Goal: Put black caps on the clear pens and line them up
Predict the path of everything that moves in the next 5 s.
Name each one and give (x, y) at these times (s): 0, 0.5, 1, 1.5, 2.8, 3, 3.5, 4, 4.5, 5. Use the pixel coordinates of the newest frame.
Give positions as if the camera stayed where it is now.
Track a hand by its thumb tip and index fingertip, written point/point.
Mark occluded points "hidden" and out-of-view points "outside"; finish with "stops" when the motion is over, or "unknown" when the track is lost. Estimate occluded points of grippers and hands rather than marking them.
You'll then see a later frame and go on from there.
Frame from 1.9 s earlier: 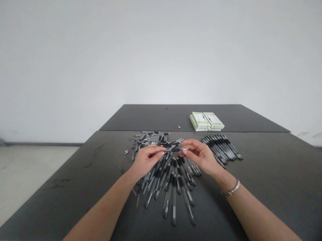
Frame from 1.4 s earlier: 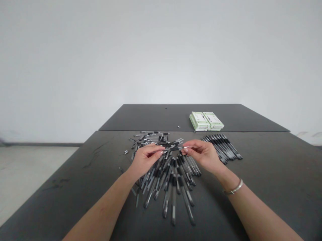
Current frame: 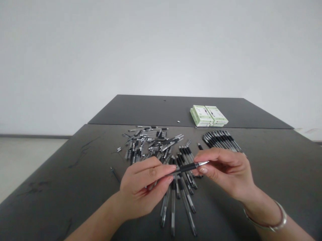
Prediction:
clear pen with black grip: (179, 170) (179, 168) (180, 169) (178, 167) (178, 168) (179, 167) (179, 167) (178, 166) (175, 160) (175, 158)
silver cone pen tip: (202, 163) (201, 163) (200, 165) (199, 164) (200, 165) (199, 163) (199, 164) (201, 162) (202, 145) (190, 151)
left hand: (167, 177)/(180, 168) (171, 172)/(181, 167) (171, 173)/(181, 167) (169, 171)/(178, 166) (170, 173)/(179, 167) (170, 171)/(179, 166) (170, 172)/(179, 167) (170, 170)/(178, 166) (168, 164)/(174, 161) (170, 163)/(176, 159)
right hand: (199, 168)/(196, 161) (200, 168)/(199, 161) (199, 166)/(197, 170) (198, 167)/(195, 162) (200, 169)/(195, 163) (198, 168)/(196, 163) (201, 171)/(193, 160) (198, 166)/(194, 161) (204, 147)/(201, 145) (181, 159)/(177, 159)

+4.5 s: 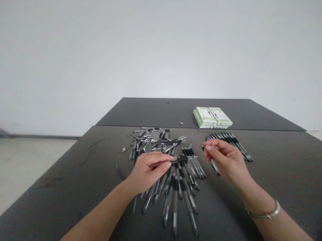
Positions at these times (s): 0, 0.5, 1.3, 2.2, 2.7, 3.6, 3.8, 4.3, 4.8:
clear pen with black grip: (176, 161) (176, 159) (167, 148) (149, 132) (149, 133) (148, 132) (147, 132) (148, 132) (160, 144)
silver cone pen tip: (204, 147) (192, 152) (177, 158) hidden hidden hidden hidden hidden hidden
left hand: (169, 164)/(175, 161) (172, 163)/(178, 160) (161, 152)/(167, 150) (145, 139)/(149, 135) (145, 139)/(149, 135) (144, 138)/(147, 134) (144, 138)/(147, 134) (144, 138)/(148, 135) (155, 146)/(159, 142)
right hand: (205, 148)/(203, 146) (183, 160)/(179, 160) (179, 155)/(176, 155) (153, 139)/(152, 142) unknown

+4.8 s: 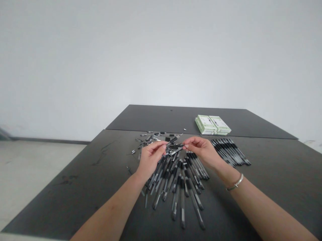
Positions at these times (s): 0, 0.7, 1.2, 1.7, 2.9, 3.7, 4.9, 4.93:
clear pen with black grip: (170, 145) (179, 152) (179, 153) (179, 153) (182, 155) stops
silver cone pen tip: (183, 144) (195, 147) (197, 149) (196, 150) (193, 154) stops
left hand: (166, 146)/(168, 144) (173, 155)/(176, 153) (173, 155)/(176, 154) (174, 156)/(177, 154) (177, 159)/(180, 157) stops
right hand: (185, 146)/(184, 144) (196, 149)/(194, 146) (197, 152)/(195, 148) (196, 153)/(194, 150) (195, 151)/(196, 162) (194, 152)/(193, 164) (193, 153)/(196, 166) (193, 153)/(195, 165)

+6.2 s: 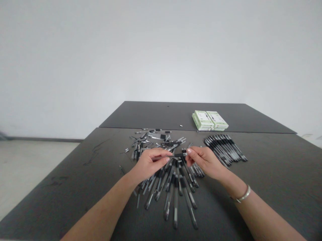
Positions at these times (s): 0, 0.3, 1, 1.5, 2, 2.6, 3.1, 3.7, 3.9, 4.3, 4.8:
clear pen with black grip: (175, 155) (174, 154) (174, 154) (171, 151) (168, 147) (165, 144) (165, 144) (165, 144) (165, 144) (165, 144) (169, 151)
silver cone pen tip: hidden hidden hidden hidden hidden hidden hidden (179, 162) (178, 162) (178, 162) (187, 152)
silver cone pen tip: (187, 154) (187, 153) (187, 154) (188, 148) (187, 146) (191, 136) (182, 132) stops
left hand: (169, 159)/(173, 156) (169, 159)/(172, 156) (170, 158)/(173, 156) (166, 156)/(169, 153) (162, 150)/(166, 149) (159, 147)/(162, 145) (160, 147)/(163, 146) (160, 148)/(163, 146) (161, 148)/(164, 147) (161, 148)/(164, 147) (165, 154)/(168, 152)
right hand: (187, 150)/(188, 163) (185, 156)/(185, 155) (185, 156)/(182, 152) (188, 149)/(187, 147) (189, 148)/(186, 147) (192, 136)/(191, 138) (184, 132)/(183, 133) (183, 160)/(180, 162) (182, 163)/(178, 163) (181, 163)/(178, 164) (187, 153)/(188, 152)

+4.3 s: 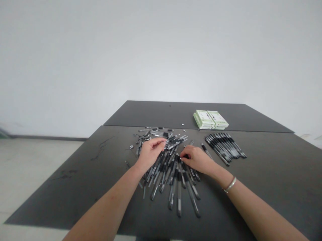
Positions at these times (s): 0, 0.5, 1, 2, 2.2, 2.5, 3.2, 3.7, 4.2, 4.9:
clear pen with black grip: (170, 140) (173, 145) (177, 149) (178, 151) stops
silver cone pen tip: (181, 157) (190, 147) (192, 146) (191, 149) (190, 150) stops
left hand: (165, 143)/(168, 143) (170, 148)/(172, 147) (172, 152)/(175, 151) (174, 154)/(177, 152) stops
right hand: (183, 159)/(181, 159) (190, 148)/(190, 147) (195, 148)/(193, 145) (191, 152)/(189, 149) (191, 151)/(189, 151) (193, 147)/(191, 158) (192, 148)/(192, 160) (188, 154)/(186, 152) (189, 151)/(190, 163) (190, 150)/(191, 160)

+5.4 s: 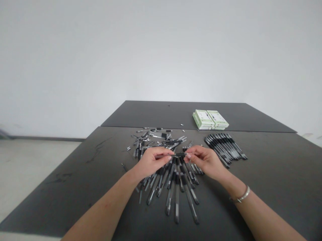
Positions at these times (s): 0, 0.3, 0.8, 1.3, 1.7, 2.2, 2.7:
clear pen with black grip: (177, 155) (177, 155) (175, 157) (175, 156) (175, 156) (174, 154) (165, 142)
silver cone pen tip: (188, 155) (188, 155) (186, 156) (186, 155) (187, 155) (185, 154) (183, 131)
left hand: (171, 158)/(175, 156) (171, 158)/(175, 157) (172, 160)/(174, 159) (171, 159)/(173, 158) (171, 159)/(173, 158) (171, 158)/(173, 157) (161, 145)/(163, 145)
right hand: (187, 155)/(186, 158) (189, 152)/(186, 161) (185, 154)/(186, 163) (186, 156)/(185, 159) (185, 158)/(183, 151) (187, 155)/(184, 158) (187, 134)/(185, 133)

